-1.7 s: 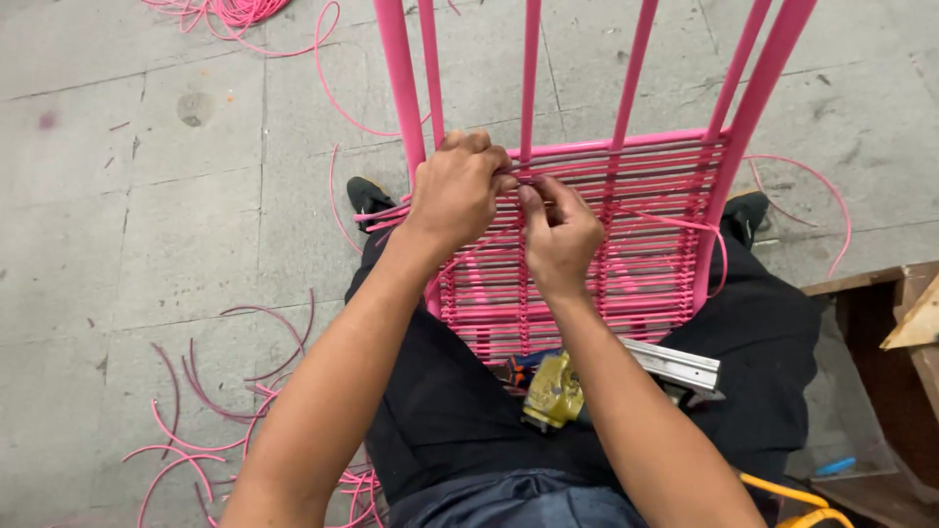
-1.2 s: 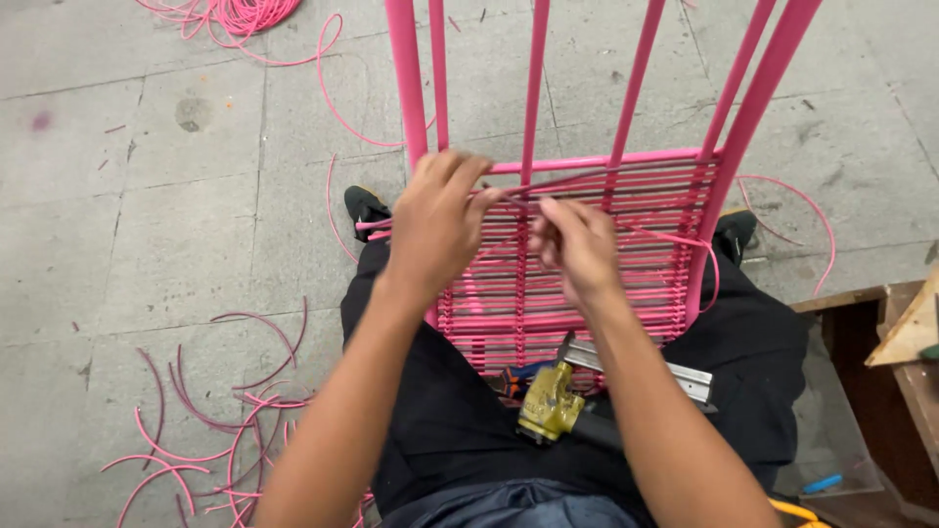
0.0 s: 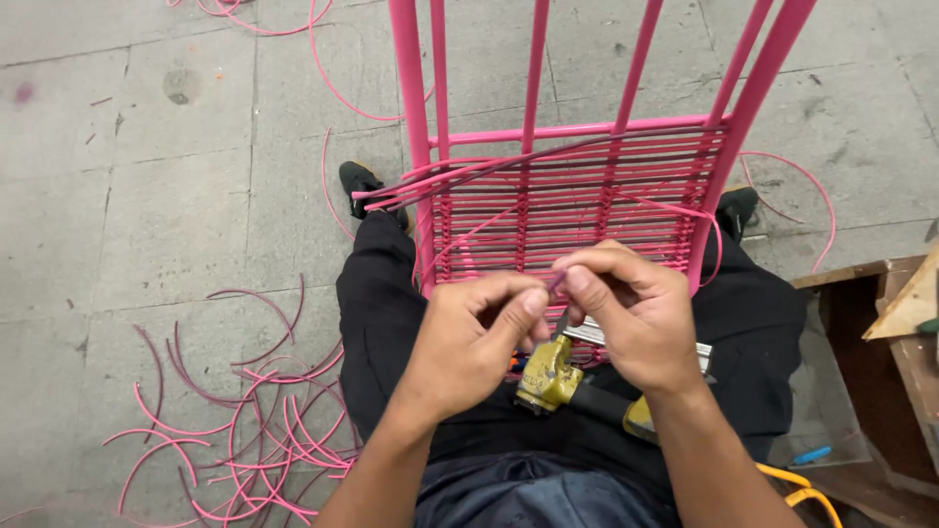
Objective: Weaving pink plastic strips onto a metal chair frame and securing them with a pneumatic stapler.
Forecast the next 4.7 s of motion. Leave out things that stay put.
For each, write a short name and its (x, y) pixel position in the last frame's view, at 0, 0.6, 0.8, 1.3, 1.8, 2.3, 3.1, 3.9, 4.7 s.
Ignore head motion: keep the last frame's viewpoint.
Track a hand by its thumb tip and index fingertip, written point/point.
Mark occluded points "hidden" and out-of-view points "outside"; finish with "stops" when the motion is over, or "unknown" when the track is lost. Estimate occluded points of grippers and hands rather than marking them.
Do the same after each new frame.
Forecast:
pink metal chair frame with woven strips: (569, 202) (569, 202) (569, 202) (569, 202) (569, 202) (569, 202) (576, 185) (568, 182) (567, 181)
short dark purple strip piece: (553, 282) (558, 301) (556, 315) (532, 283) (520, 276) (531, 254) (509, 151) hidden hidden
long dark purple plastic strip: (491, 164) (491, 164) (491, 164) (491, 164) (491, 164) (491, 164) (536, 141) (469, 103) (467, 135)
left hand: (538, 297)/(550, 295) (537, 326)/(548, 315) (531, 338)/(543, 320) (512, 302)/(514, 286) (513, 291)/(513, 285) (525, 263)/(518, 270) (505, 156)/(501, 151) (499, 117)/(487, 112) (507, 152)/(501, 149)
right hand: (570, 277)/(556, 267) (600, 273)/(576, 270) (597, 279)/(577, 284) (575, 270)/(545, 267) (530, 267)/(541, 258) (547, 233)/(546, 232) (521, 159)/(511, 160) (529, 156)/(525, 161) (545, 148)/(550, 149)

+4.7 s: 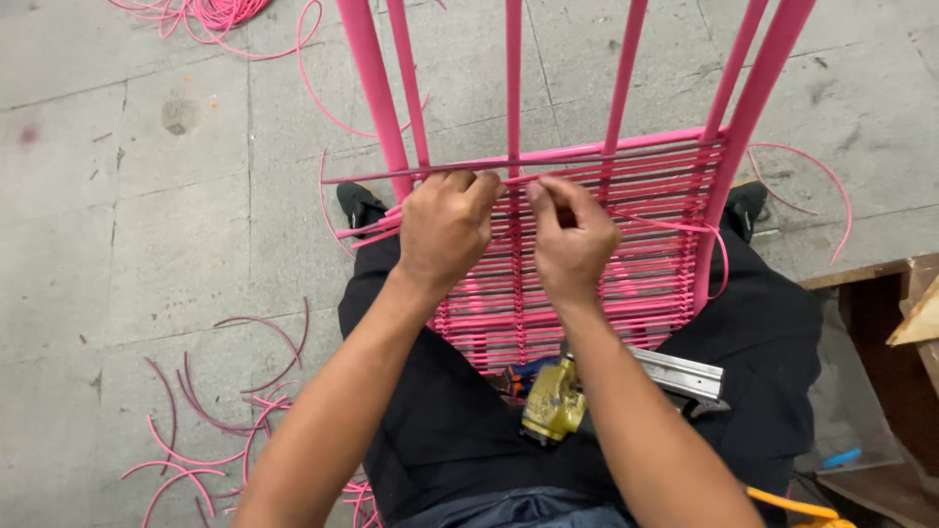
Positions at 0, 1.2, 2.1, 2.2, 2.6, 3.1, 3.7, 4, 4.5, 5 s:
pink metal chair frame with woven strips: (565, 220) (558, 223) (521, 229) (521, 229) (522, 227) (526, 229) (537, 237) (544, 240) (546, 246) (536, 240)
yellow pneumatic stapler: (559, 400) (559, 405) (577, 250) (566, 259) (552, 264) (543, 267) (524, 258) (527, 315) (531, 329) (496, 396)
left hand: (500, 190)/(493, 187) (499, 183)/(485, 193) (484, 197)/(479, 203) (479, 199)/(477, 204) (474, 205)/(473, 203) (472, 208)/(473, 202) (497, 197)/(476, 200) (494, 196)/(480, 187) (423, 213)/(403, 223) (410, 206)/(391, 215)
right hand: (541, 180)/(546, 180) (578, 417)/(591, 356) (527, 306)/(543, 315) (518, 301)/(529, 314) (515, 315)/(525, 333) (508, 312)/(514, 317) (500, 310)/(512, 277) (526, 357)/(547, 272) (537, 376)/(536, 312) (520, 438)/(510, 362)

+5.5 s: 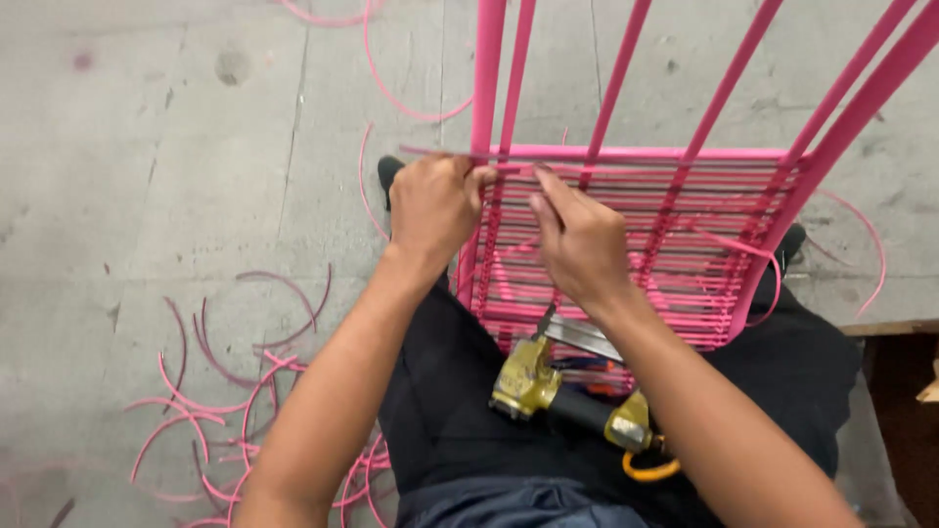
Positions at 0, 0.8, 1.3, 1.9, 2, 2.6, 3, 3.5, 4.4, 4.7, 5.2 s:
pink metal chair frame with woven strips: (619, 217) (619, 219) (619, 226) (620, 224) (620, 225) (625, 227) (626, 226) (623, 224) (625, 226) (626, 226) (647, 219)
yellow pneumatic stapler: (537, 381) (537, 381) (537, 381) (530, 382) (527, 378) (584, 265) (546, 259) (533, 257) (517, 262) (571, 393) (598, 411)
left hand: (493, 166)/(469, 180) (489, 165)/(462, 167) (488, 172)/(465, 165) (490, 168)/(462, 170) (489, 169)/(462, 173) (489, 171)/(462, 173) (489, 171)/(461, 172) (489, 174)/(461, 172) (491, 172)/(464, 176) (487, 179)/(458, 184) (453, 196)/(442, 192)
right hand: (533, 198)/(536, 167) (508, 163)/(511, 160) (524, 198)/(528, 179) (569, 426)/(571, 338) (570, 422)/(571, 338) (524, 311)/(538, 324) (496, 301)/(503, 324) (490, 299)/(495, 307) (506, 315)/(515, 245) (609, 439)/(590, 346) (619, 441)/(619, 378)

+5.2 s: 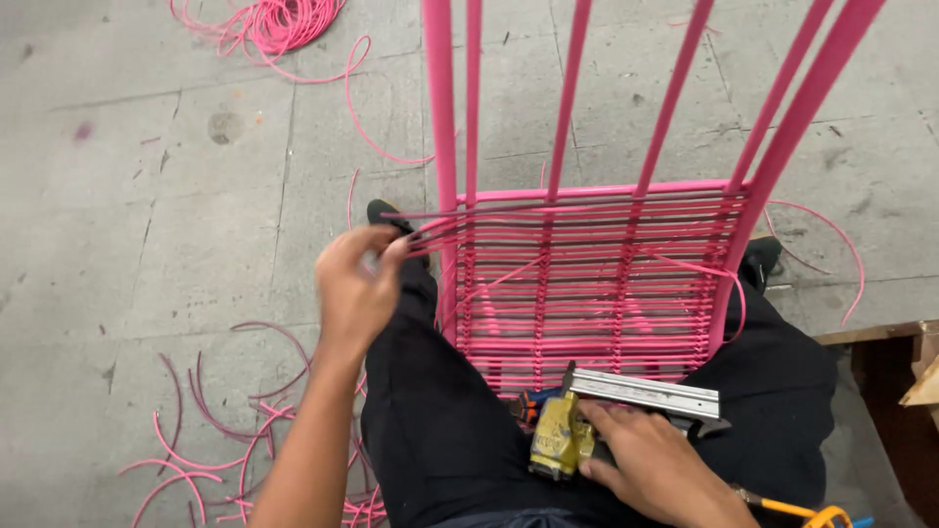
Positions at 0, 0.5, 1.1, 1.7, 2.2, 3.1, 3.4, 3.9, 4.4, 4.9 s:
pink metal chair frame with woven strips: (590, 249) (590, 249) (592, 239) (587, 242) (579, 238) (568, 241) (568, 246) (566, 243) (567, 242) (571, 251)
yellow pneumatic stapler: (563, 434) (570, 426) (570, 426) (570, 426) (554, 423) (574, 346) (588, 303) (566, 280) (560, 279) (569, 389)
short dark purple strip piece: (411, 238) (543, 273) (542, 200) (537, 187) hidden hidden hidden hidden hidden hidden
long dark purple plastic strip: (506, 208) (506, 208) (525, 206) (526, 198) (492, 195) (478, 204) (480, 210) (478, 210) (481, 212) (491, 203)
left hand: (402, 242)/(392, 239) (542, 280)/(523, 284) (526, 214)/(540, 191) (509, 198)/(523, 185) (527, 188)/(517, 187) (518, 193)/(508, 187) (519, 198)/(509, 187) (517, 198)/(507, 187) (516, 194)/(506, 188) (507, 202)/(495, 199)
right hand: (585, 463)/(581, 399) (559, 276)/(548, 268) (544, 209)/(528, 210) (549, 185)/(562, 184) (555, 378)/(561, 343) (562, 402)/(574, 327) (537, 337)/(547, 345) (519, 320)/(528, 321) (517, 319)/(529, 304) (584, 435)/(589, 341)

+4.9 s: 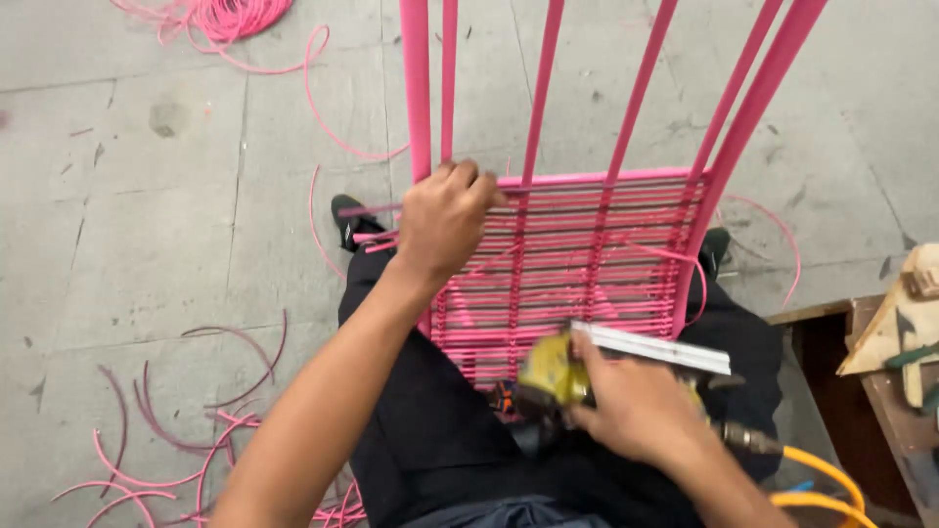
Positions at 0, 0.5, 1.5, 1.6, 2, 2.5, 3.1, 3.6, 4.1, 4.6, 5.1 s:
pink metal chair frame with woven strips: (559, 241) (565, 239) (563, 238) (566, 238) (566, 241) (570, 243) (573, 243) (575, 244) (578, 241) (574, 234) (572, 242)
yellow pneumatic stapler: (558, 375) (558, 416) (552, 415) (553, 416) (549, 420) (505, 285) (501, 266) (490, 269) (477, 272) (473, 265) (524, 384)
left hand: (499, 190)/(487, 187) (428, 199)/(416, 197) (434, 199)/(422, 196) (436, 196)/(421, 197) (438, 200)/(423, 187) (441, 202)/(425, 189) (439, 204)/(424, 191) (441, 204)/(425, 191) (445, 202)/(429, 184) (443, 197)/(428, 182) (436, 211)/(412, 204)
right hand: (573, 418)/(577, 328) (572, 455)/(583, 380) (567, 458)/(577, 388) (568, 459)/(579, 393) (563, 459)/(577, 388) (474, 330)/(482, 308) (469, 308)/(478, 287) (461, 309)/(466, 293) (448, 310)/(450, 302) (481, 285)/(476, 278) (550, 416)/(539, 321)

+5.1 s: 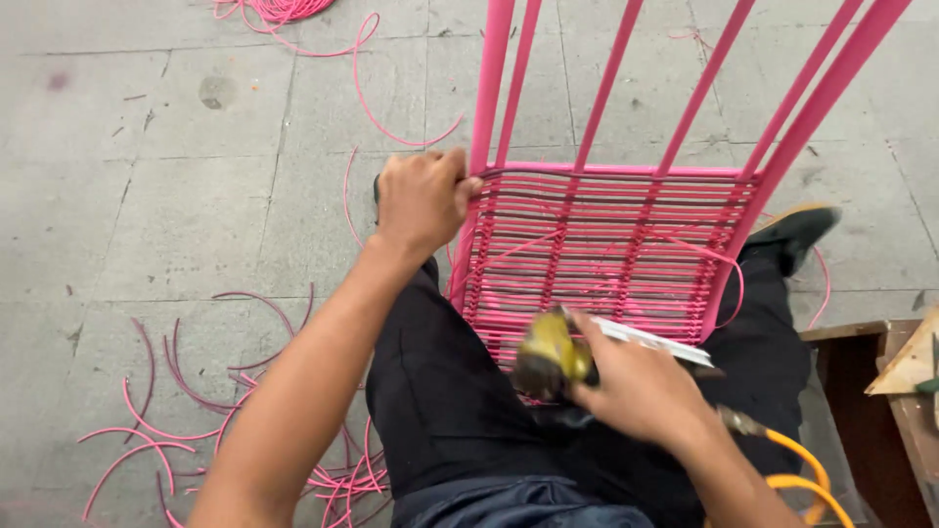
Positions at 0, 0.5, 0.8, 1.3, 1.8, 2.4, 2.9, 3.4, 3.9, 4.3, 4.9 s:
pink metal chair frame with woven strips: (605, 229) (604, 228) (592, 223) (586, 226) (598, 217) stops
yellow pneumatic stapler: (553, 356) (564, 400) (552, 398) stops
short dark purple strip piece: hidden hidden (442, 319) (435, 304) (415, 304) (418, 308) hidden hidden hidden hidden hidden
long dark purple plastic strip: (506, 170) (502, 181) (491, 174) (487, 168) (499, 160) (499, 160) (499, 160) (499, 160) (499, 160) (499, 160) (481, 165)
left hand: (479, 185)/(458, 176) (360, 305)/(354, 308) (439, 328)/(434, 330) (430, 313)/(427, 317) (415, 314)/(410, 302) (416, 302)/(420, 291) (499, 183)/(512, 149) (500, 204)/(524, 145) (493, 251)/(493, 218) (437, 247)/(442, 237) (443, 182)/(443, 167)
right hand: (575, 391)/(569, 300) (584, 400)/(576, 368) (533, 166)/(520, 139) (532, 182)/(512, 174) (531, 272)/(520, 236) (527, 366)/(519, 341) (526, 368)/(525, 342) (525, 373)/(522, 353) (526, 374)/(522, 354) (524, 374)/(522, 353) (521, 234)/(516, 212)

